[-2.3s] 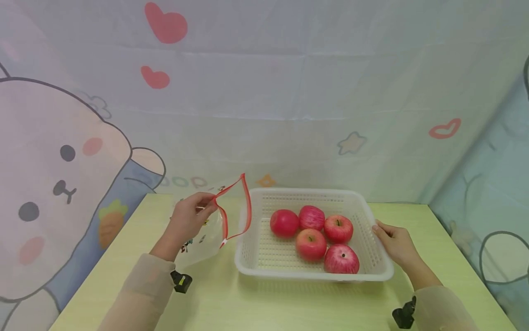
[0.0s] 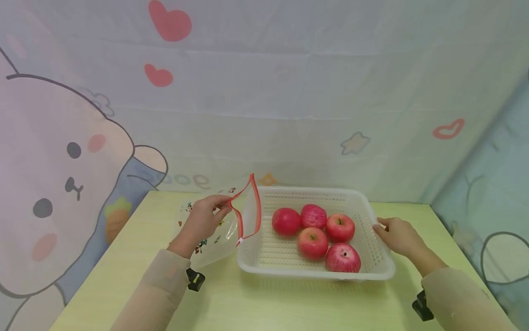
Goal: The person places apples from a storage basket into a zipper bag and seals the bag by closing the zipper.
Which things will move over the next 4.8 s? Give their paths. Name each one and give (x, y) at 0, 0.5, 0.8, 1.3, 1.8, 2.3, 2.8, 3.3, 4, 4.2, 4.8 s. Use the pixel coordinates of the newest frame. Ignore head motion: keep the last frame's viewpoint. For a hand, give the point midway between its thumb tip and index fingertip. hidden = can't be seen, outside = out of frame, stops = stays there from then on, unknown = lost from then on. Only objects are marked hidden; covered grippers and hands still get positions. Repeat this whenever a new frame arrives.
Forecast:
right hand: (366, 221) (366, 221) (366, 222) (366, 221) (363, 219) (356, 220) (345, 214) (338, 209) (325, 204) (321, 204) (314, 205)

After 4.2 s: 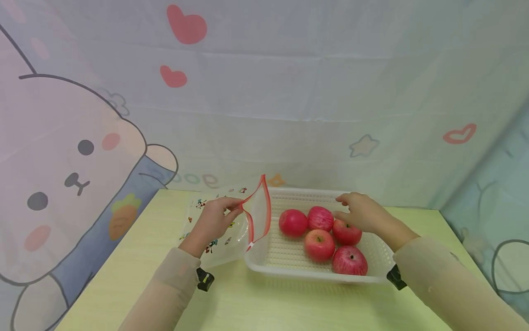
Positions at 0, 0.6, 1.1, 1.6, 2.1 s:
right hand: (329, 206) (321, 207) (314, 206) (308, 204) (303, 205)

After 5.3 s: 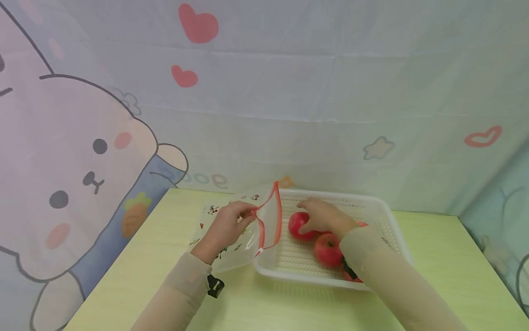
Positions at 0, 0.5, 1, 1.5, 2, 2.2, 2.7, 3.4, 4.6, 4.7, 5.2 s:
deep red apple: (303, 226) (303, 226) (302, 226) (302, 226) (301, 226) (301, 226) (302, 226) (300, 225) (297, 220) (296, 219) (294, 216)

